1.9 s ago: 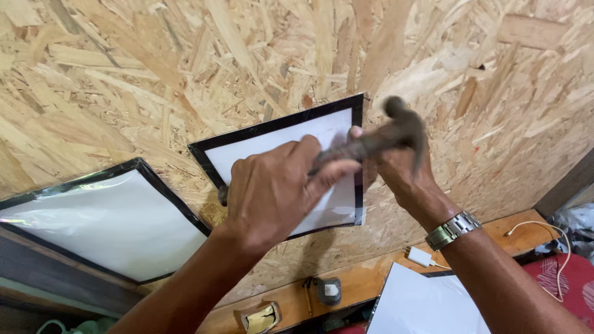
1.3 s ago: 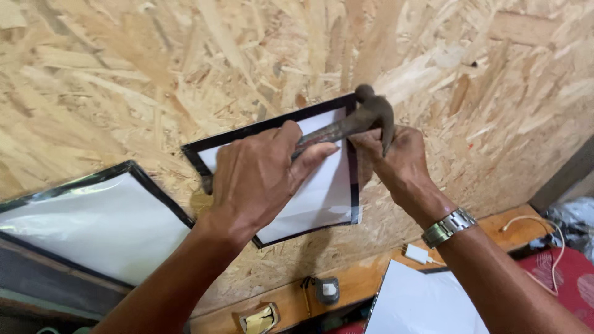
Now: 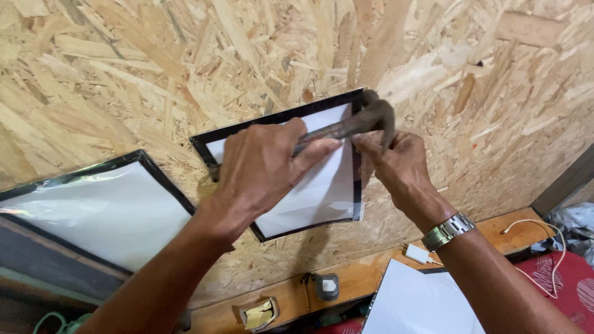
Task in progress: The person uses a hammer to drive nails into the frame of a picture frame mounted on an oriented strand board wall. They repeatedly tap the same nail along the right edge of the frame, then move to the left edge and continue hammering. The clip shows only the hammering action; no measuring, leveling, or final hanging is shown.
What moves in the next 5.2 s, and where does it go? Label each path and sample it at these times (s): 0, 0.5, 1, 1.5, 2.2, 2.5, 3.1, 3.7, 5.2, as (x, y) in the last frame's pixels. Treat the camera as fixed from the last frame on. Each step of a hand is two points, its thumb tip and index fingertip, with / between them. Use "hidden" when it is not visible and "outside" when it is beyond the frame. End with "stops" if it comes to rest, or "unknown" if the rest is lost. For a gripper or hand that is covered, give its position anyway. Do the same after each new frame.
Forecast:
claw hammer: (334, 132) (340, 173) (352, 217) (361, 230) (363, 237) (357, 232) (344, 226) (337, 219) (333, 225)
small metal nail: hidden hidden hidden hidden hidden hidden hidden (348, 236) (352, 214)
left hand: (339, 147)/(300, 161) (348, 198)/(332, 205) (349, 235)/(342, 224) (347, 253)/(345, 241) (351, 261)/(347, 251) (349, 252)/(345, 245) (337, 243)/(331, 237) (336, 239)/(331, 243) (330, 235)/(323, 247)
right hand: (357, 140)/(368, 156) (358, 178)/(355, 198) (368, 215)/(340, 226) (360, 207)/(329, 242) (361, 217)/(343, 255) (352, 228)/(344, 255) (346, 238)/(339, 246) (357, 232)/(354, 237) (358, 214)/(355, 219)

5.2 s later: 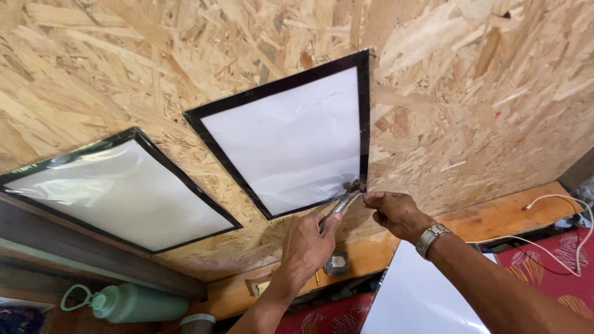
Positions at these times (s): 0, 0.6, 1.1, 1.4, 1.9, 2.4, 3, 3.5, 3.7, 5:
claw hammer: (341, 206) (337, 205) (338, 206) (339, 206) (340, 207) (344, 218) (344, 232) (350, 226) (350, 218) (355, 220)
left hand: (337, 216)/(331, 229) (335, 212)/(326, 228) (336, 212)/(330, 229) (337, 214)/(330, 230) (336, 215)/(328, 238) (337, 231)/(331, 235) (332, 246)/(314, 244) (341, 233)/(318, 239) (342, 226)/(317, 230) (344, 226)/(321, 232)
right hand: (369, 195)/(367, 200) (370, 199)/(368, 201) (368, 198)/(369, 200) (370, 197)/(371, 198) (374, 190)/(370, 198) (377, 185)/(371, 199) (369, 193)/(370, 198) stops

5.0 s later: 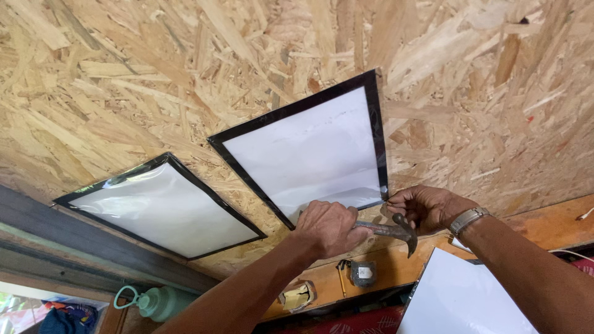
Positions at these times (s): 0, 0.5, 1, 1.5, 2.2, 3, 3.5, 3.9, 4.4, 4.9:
claw hammer: (374, 228) (382, 232) (390, 234) (381, 223) (388, 233) (379, 226) (387, 233) (380, 231) (379, 231) (376, 235)
left hand: (363, 234)/(341, 239) (373, 236)/(348, 240) (385, 241)/(354, 234) (367, 227)/(348, 232) (382, 241)/(349, 237) (366, 228)/(345, 235) (382, 237)/(349, 239) (371, 234)/(347, 237) (371, 238)/(341, 236) (367, 243)/(339, 239)
right hand: (389, 199)/(397, 204) (389, 200)/(398, 204) (392, 199)/(396, 202) (393, 199)/(399, 201) (392, 199)/(396, 202) (402, 197)/(404, 203) (431, 215)/(433, 225) (412, 189)/(425, 204) (395, 181)/(420, 194) (394, 178)/(416, 189)

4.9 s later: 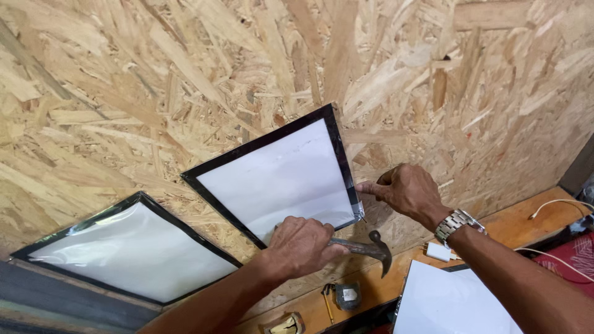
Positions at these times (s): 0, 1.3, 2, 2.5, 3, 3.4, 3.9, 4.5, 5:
claw hammer: (351, 246) (347, 234) (365, 261) (357, 244) (344, 238) (346, 236) (345, 236) (348, 246) (351, 247)
left hand: (344, 254)/(318, 255) (353, 241)/(325, 249) (361, 273)/(325, 268) (351, 252)/(323, 249) (342, 244)/(316, 247) (348, 247)/(316, 251) (349, 245)/(321, 246) (343, 255)/(317, 255) (350, 253)/(325, 257)

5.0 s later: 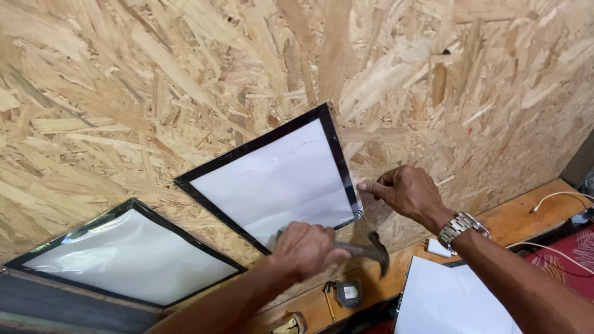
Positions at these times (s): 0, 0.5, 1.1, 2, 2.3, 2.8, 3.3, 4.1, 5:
claw hammer: (351, 250) (356, 253) (350, 263) (347, 269) (344, 259) (342, 245) stops
left hand: (350, 257)/(324, 260) (354, 263)/(325, 262) (348, 271)/(320, 273) (343, 282)/(314, 279) (337, 275)/(311, 271) (337, 256)/(316, 254) (340, 252)/(319, 261) (337, 250)/(316, 258) (336, 256)/(312, 269)
right hand: (362, 189)/(383, 201) (362, 191)/(382, 202) (361, 191)/(378, 204) (353, 179)/(372, 182) (352, 176)/(373, 183) (348, 178)/(368, 183) (349, 180)/(365, 181) (349, 177)/(366, 182) (426, 215)/(421, 214)

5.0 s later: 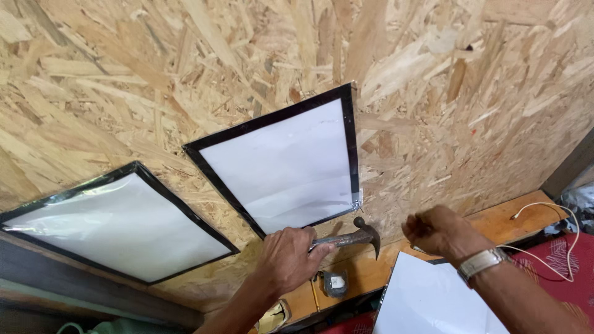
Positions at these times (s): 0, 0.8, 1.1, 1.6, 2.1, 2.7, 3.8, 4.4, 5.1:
claw hammer: (339, 240) (349, 233) (363, 220) (372, 216) (370, 200) (369, 193) (315, 225) (316, 231) (316, 219)
left hand: (333, 247)/(307, 260) (350, 249)/(338, 257) (361, 241)/(351, 246) (363, 236)/(354, 235) (350, 220)/(344, 208) (358, 207)/(348, 215) (314, 243)/(303, 252) (320, 246)/(309, 256) (320, 240)/(306, 248)
right hand: (418, 213)/(413, 213) (374, 230)/(365, 224) (357, 216)/(346, 211) (367, 207)/(354, 207) (365, 194)/(354, 196) (367, 203)/(354, 206) (361, 173)/(354, 178) (356, 165)/(351, 167) (360, 159)/(350, 161)

